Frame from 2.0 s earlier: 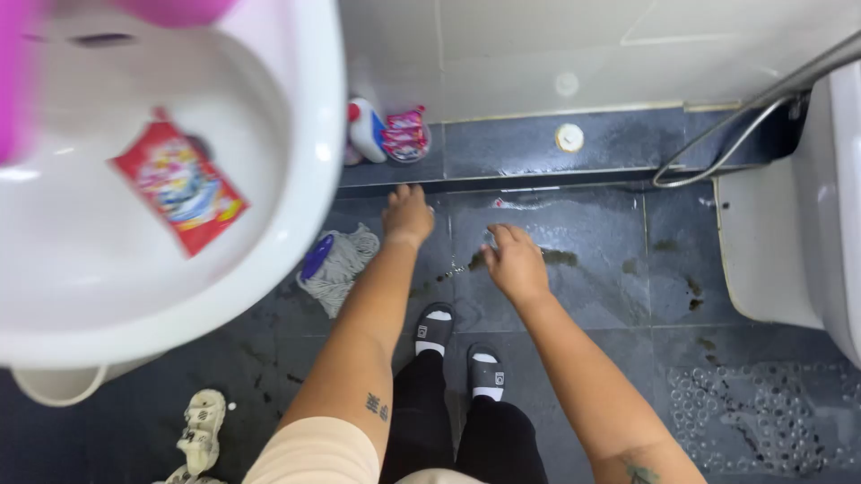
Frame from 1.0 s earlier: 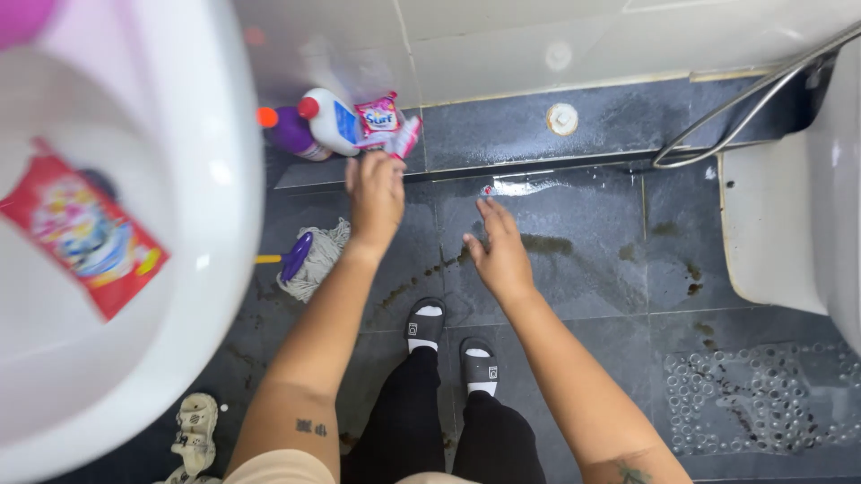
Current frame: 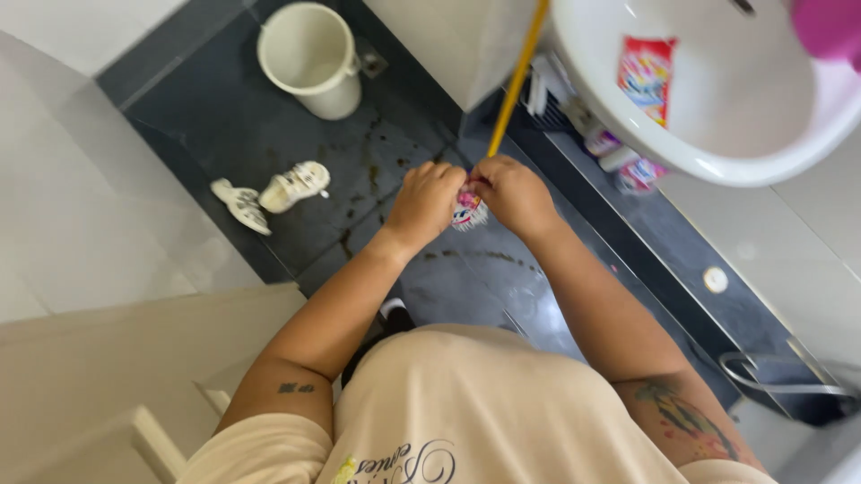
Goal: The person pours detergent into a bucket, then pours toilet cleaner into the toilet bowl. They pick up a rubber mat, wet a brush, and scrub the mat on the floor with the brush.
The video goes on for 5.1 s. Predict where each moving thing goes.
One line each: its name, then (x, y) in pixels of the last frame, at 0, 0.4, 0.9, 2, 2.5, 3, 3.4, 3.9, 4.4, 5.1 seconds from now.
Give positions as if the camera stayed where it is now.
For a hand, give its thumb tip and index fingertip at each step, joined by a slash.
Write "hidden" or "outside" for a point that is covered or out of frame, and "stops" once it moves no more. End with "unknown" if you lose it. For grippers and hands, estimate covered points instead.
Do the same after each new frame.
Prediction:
pink Surf detergent sachet: (468, 199) (322, 50) outside outside outside outside outside outside outside outside
left hand: (458, 184)/(459, 184) (326, 92)/(295, 33) outside outside outside outside outside outside outside outside
right hand: (471, 186)/(475, 180) (355, 61)/(357, 61) outside outside outside outside outside outside outside outside

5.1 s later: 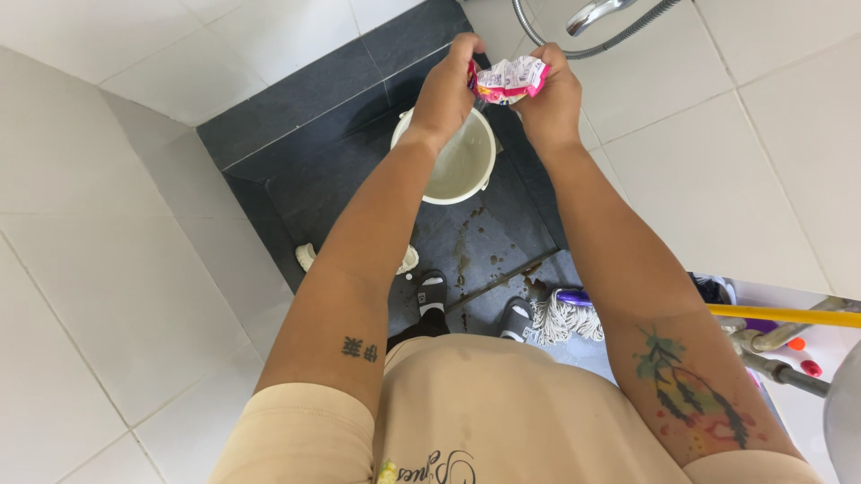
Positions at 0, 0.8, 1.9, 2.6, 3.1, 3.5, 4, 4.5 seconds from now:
pink Surf detergent sachet: (509, 81) (512, 89) (516, 83) (594, 111) (632, 115) (647, 138) (689, 246) (751, 447)
left hand: (472, 84)/(477, 50) (475, 95)/(487, 79) (469, 86)/(464, 66) outside (647, 10)/(632, 11) (594, 73)/(583, 72) (702, 237)/(705, 210) (818, 471)/(804, 440)
right hand: (507, 90)/(527, 71) (511, 91)/(520, 73) (529, 85)/(534, 81) (607, 124)/(587, 113) (643, 128)/(624, 112) (656, 151)/(640, 137) (679, 259)/(658, 245) (729, 434)/(724, 421)

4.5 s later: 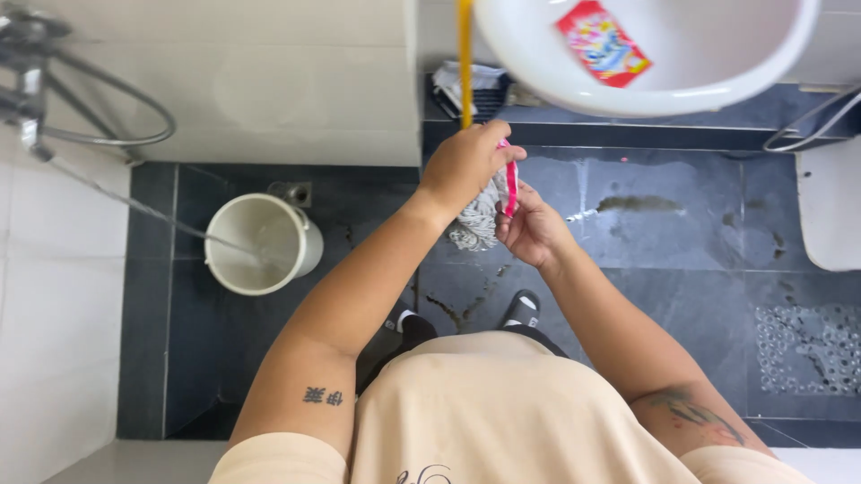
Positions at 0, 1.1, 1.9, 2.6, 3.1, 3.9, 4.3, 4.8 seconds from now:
pink Surf detergent sachet: (509, 181) outside (768, 98) (633, 96) (625, 73) stops
white toilet cleaner bottle with blue label: hidden hidden (601, 55) (601, 55) (604, 52) (789, 88) outside outside
red bottle cap: (595, 43) (595, 43) (595, 43) (595, 43) (657, 55) (797, 82) outside outside
left hand: (522, 151)/(502, 142) outside (768, 83)/(764, 79) (631, 85)/(627, 84) (605, 49)/(591, 26) (785, 89)/(796, 69) outside outside
right hand: (515, 183)/(506, 179) outside/(860, 72) (820, 114)/(807, 112) (716, 133)/(704, 134) (709, 125)/(695, 126) (784, 145)/(810, 105) outside outside

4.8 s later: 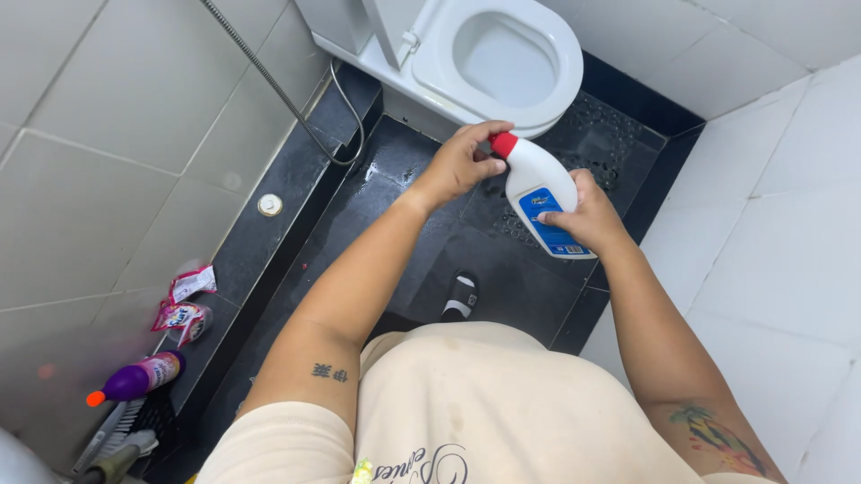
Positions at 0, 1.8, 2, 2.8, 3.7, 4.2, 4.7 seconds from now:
white toilet cleaner bottle with blue label: (545, 199) outside outside outside (555, 25) (556, 39) (626, 71)
red bottle cap: (503, 142) (428, 64) (429, 68) (450, 66) (474, 66) (463, 53) (478, 49)
left hand: (512, 164)/(510, 126) (419, 61)/(427, 86) (419, 67)/(428, 91) (440, 64)/(446, 90) (470, 64)/(468, 87) (467, 65)/(460, 64) (481, 62)/(473, 61)
right hand: (539, 218)/(562, 183) outside outside outside (551, 40)/(553, 14) (552, 50)/(555, 27) (615, 73)/(611, 63)

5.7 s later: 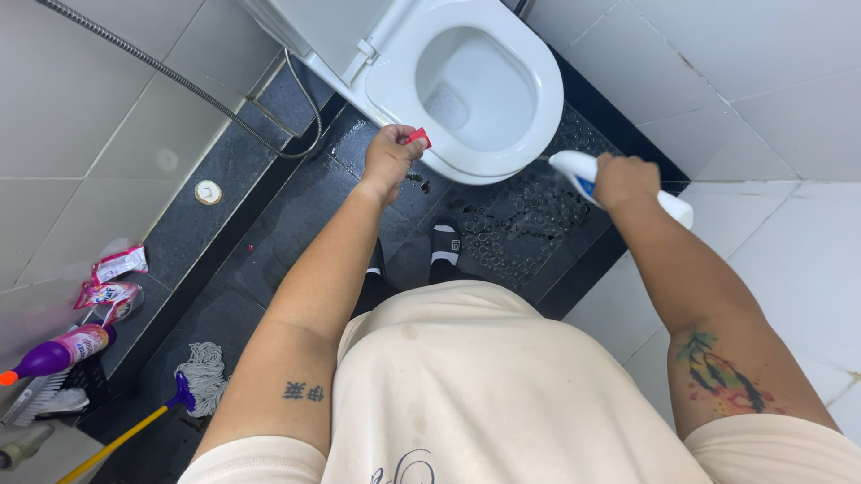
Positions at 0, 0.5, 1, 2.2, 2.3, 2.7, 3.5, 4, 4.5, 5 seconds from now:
white toilet cleaner bottle with blue label: (616, 186) (661, 109) (607, 106) (622, 113) (619, 110) (506, 137) outside outside outside outside
red bottle cap: (417, 138) (435, 135) (431, 130) (457, 140) (451, 141) (404, 89) outside outside outside outside
left hand: (425, 142)/(419, 134) (426, 143)/(419, 134) (421, 143)/(416, 137) (433, 146)/(426, 138) (430, 146)/(423, 136) (437, 89)/(428, 65) (190, 235)/(177, 206) (49, 381)/(66, 375) (63, 349)/(40, 316) (62, 249)/(30, 233)
right hand: (604, 193)/(607, 172) (636, 116)/(645, 95) (581, 118)/(583, 98) (579, 131)/(596, 102) (576, 130)/(595, 102) (510, 153)/(526, 113) (310, 229)/(293, 188) (198, 366)/(164, 340) (237, 289)/(220, 248) (228, 214)/(203, 181)

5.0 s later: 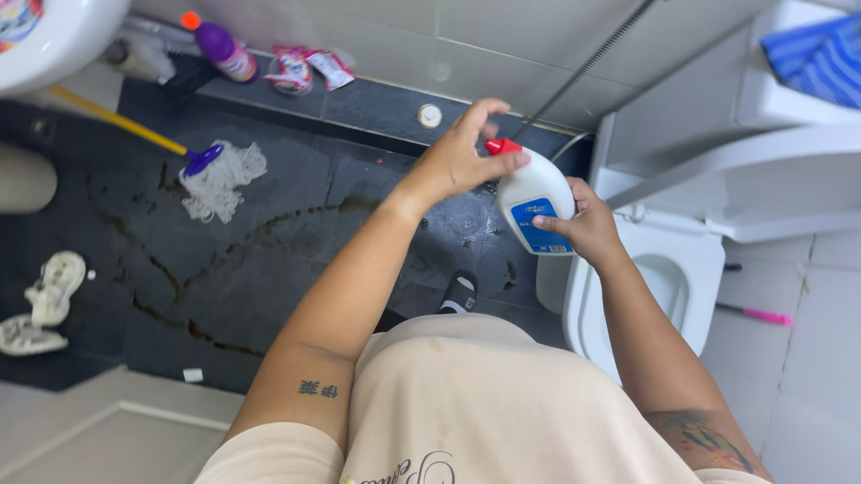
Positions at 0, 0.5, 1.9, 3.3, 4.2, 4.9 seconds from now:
white toilet cleaner bottle with blue label: (535, 203) outside outside (259, 82) hidden hidden
red bottle cap: (504, 148) outside outside (231, 51) hidden hidden
left hand: (523, 158)/(504, 114) (348, 133)/(342, 108) (265, 186)/(259, 176) (407, 281)/(425, 262) (505, 425)/(512, 411) (504, 381)/(509, 377)
right hand: (534, 223)/(547, 189) (395, 191)/(384, 156) (230, 41)/(243, 33) (459, 353)/(464, 350) (507, 475)/(508, 477) (526, 421)/(528, 430)

